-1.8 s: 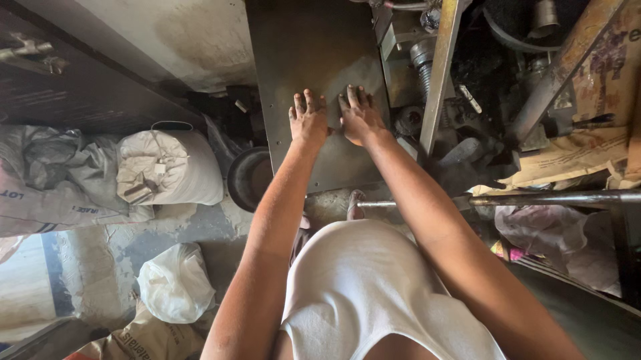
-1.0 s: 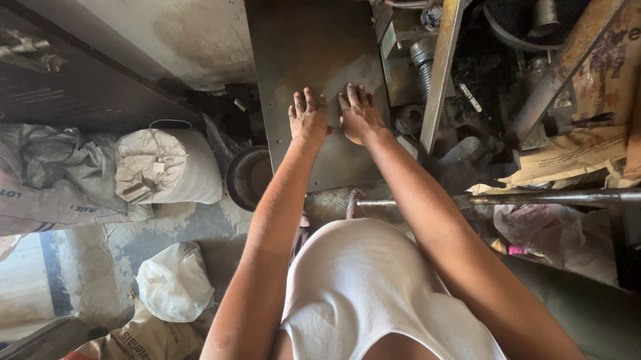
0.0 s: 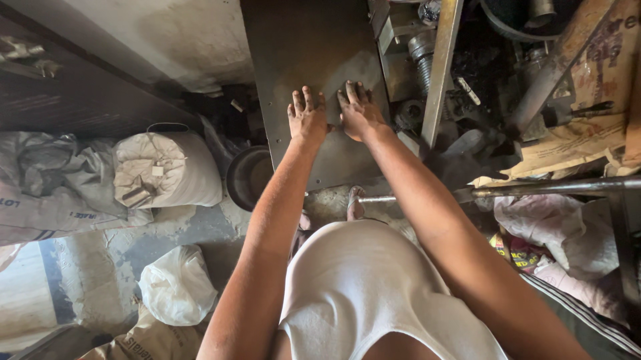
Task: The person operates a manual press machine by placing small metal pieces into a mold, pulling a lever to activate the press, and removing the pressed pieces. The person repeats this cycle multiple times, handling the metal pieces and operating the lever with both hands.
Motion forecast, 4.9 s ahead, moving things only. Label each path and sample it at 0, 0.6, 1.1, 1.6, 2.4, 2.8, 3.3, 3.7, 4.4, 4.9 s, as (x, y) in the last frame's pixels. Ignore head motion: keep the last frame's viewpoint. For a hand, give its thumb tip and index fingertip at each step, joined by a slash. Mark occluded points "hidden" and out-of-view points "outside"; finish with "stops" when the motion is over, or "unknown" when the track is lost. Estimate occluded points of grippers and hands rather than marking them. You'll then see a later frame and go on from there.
left hand: (332, 129)/(320, 91) (340, 128)/(330, 90) (384, 206)/(394, 194) (415, 218)/(414, 196) (371, 194)/(376, 183) (344, 164)/(347, 162) (360, 167)/(371, 151) (330, 138)/(355, 116) (426, 174)/(452, 192) (487, 219)/(501, 223)
right hand: (343, 115)/(341, 91) (417, 192)/(453, 176) (481, 207)/(489, 189) (418, 187)/(417, 174) (382, 226)/(386, 211) (364, 222)/(372, 219) (362, 226)/(369, 224) (361, 223)/(369, 222) (369, 206)/(379, 215) (361, 222)/(380, 229)

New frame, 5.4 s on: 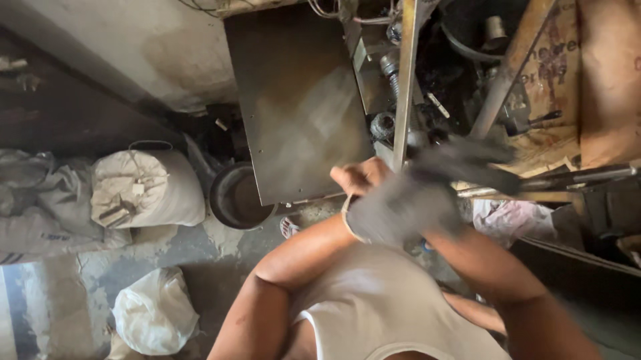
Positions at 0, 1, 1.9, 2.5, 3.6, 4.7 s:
long steel vise handle bar: (491, 190) (491, 190) (491, 190) (486, 208) (466, 197) (446, 206)
left hand: (451, 182)/(459, 163) (343, 101)/(347, 86) (381, 58)/(367, 64) (369, 58)/(361, 63) (332, 196)/(335, 189) (335, 242)/(316, 245)
right hand: (340, 185)/(349, 191) (315, 204)/(322, 196) (449, 150)/(463, 142) (553, 218)/(527, 202) (579, 163)/(597, 157) (530, 171)/(523, 172)

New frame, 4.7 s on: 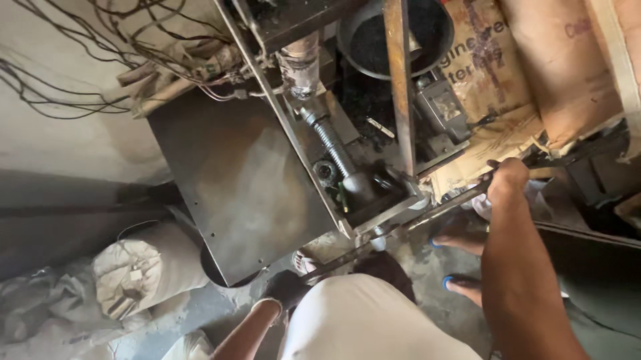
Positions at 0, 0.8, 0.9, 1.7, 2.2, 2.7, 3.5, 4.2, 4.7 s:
black valve control lever: (492, 115) (492, 115) (489, 112) (471, 94) (475, 92) (475, 92) (477, 95) (488, 103) (482, 108)
left hand: (316, 285)/(302, 289) (329, 130)/(313, 123) (327, 134)/(317, 129) (330, 146)/(323, 147) (336, 145)/(326, 144) (335, 146)/(325, 147) (334, 148)/(323, 150) (336, 145)/(328, 145) (334, 142)/(328, 144)
right hand: (503, 159)/(497, 161) (526, 109)/(531, 98) (488, 105)/(496, 86) (455, 73)/(451, 70) (461, 69)/(454, 68) (462, 69)/(454, 67) (466, 69)/(458, 65) (482, 72)/(473, 61) (472, 110)/(465, 100)

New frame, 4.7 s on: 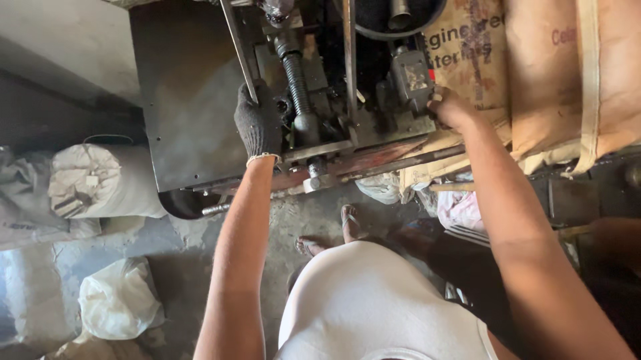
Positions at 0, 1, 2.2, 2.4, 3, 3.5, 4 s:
small steel cup: (400, 12) (400, 12) (400, 12) (400, 12) outside (370, 5) (416, 10)
left hand: (259, 81)/(259, 86) (259, 88)/(257, 89) (266, 90)/(261, 84) stops
right hand: (429, 105)/(428, 94) (435, 112)/(426, 102) (443, 106)/(447, 117) (444, 26)/(435, 23) outside outside/(380, 9) outside/(424, 1)

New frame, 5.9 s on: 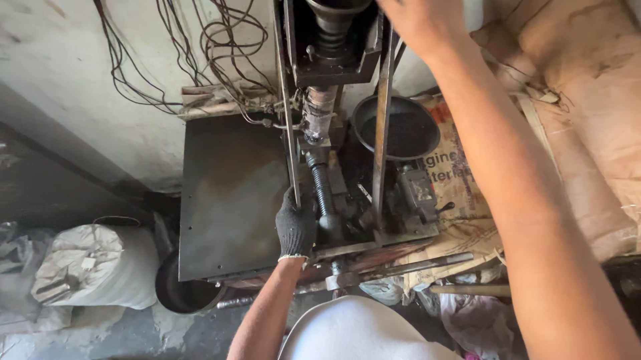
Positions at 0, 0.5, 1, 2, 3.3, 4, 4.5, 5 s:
long steel vise handle bar: (353, 279) (353, 279) (353, 279) (353, 279) (372, 280) (388, 285) (299, 301) (346, 285)
black valve control lever: (444, 209) (445, 199) (446, 189) (441, 193) (449, 208) (417, 203) stops
left hand: (309, 200)/(299, 185) (308, 192)/(301, 185) (315, 196)/(312, 192) (314, 198)/(310, 193) (267, 295)/(257, 297) (277, 299)/(269, 299) (257, 268)/(262, 268) (224, 254)/(228, 250)

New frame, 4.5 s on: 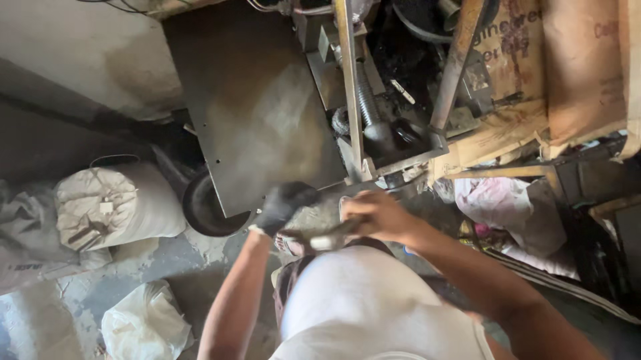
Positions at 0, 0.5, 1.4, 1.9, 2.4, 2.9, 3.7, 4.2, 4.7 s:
long steel vise handle bar: (366, 218) (387, 188) (454, 195) stops
steel mold half with pins: hidden hidden (313, 42) (311, 40) (256, 144) (255, 127) (277, 143) (241, 174) (238, 172)
steel mold half with cavities: hidden hidden (319, 35) (317, 39) (274, 148) (271, 127) (296, 152) (275, 143) (275, 143)
left hand: (312, 195)/(315, 194) (274, 189)/(275, 183) (329, 45)/(298, 22) (315, 42)/(298, 31) (275, 166)/(240, 143) (277, 143)/(261, 118) (295, 162)/(283, 112) (256, 195)/(222, 148) (254, 196)/(215, 149)
right hand: (345, 232)/(350, 220) (441, 150)/(430, 155) outside/(381, 3) (373, 26)/(372, 27) (383, 138)/(384, 130) (383, 134)/(387, 130) (386, 131)/(389, 128) (265, 167)/(270, 163) (296, 148)/(294, 149)

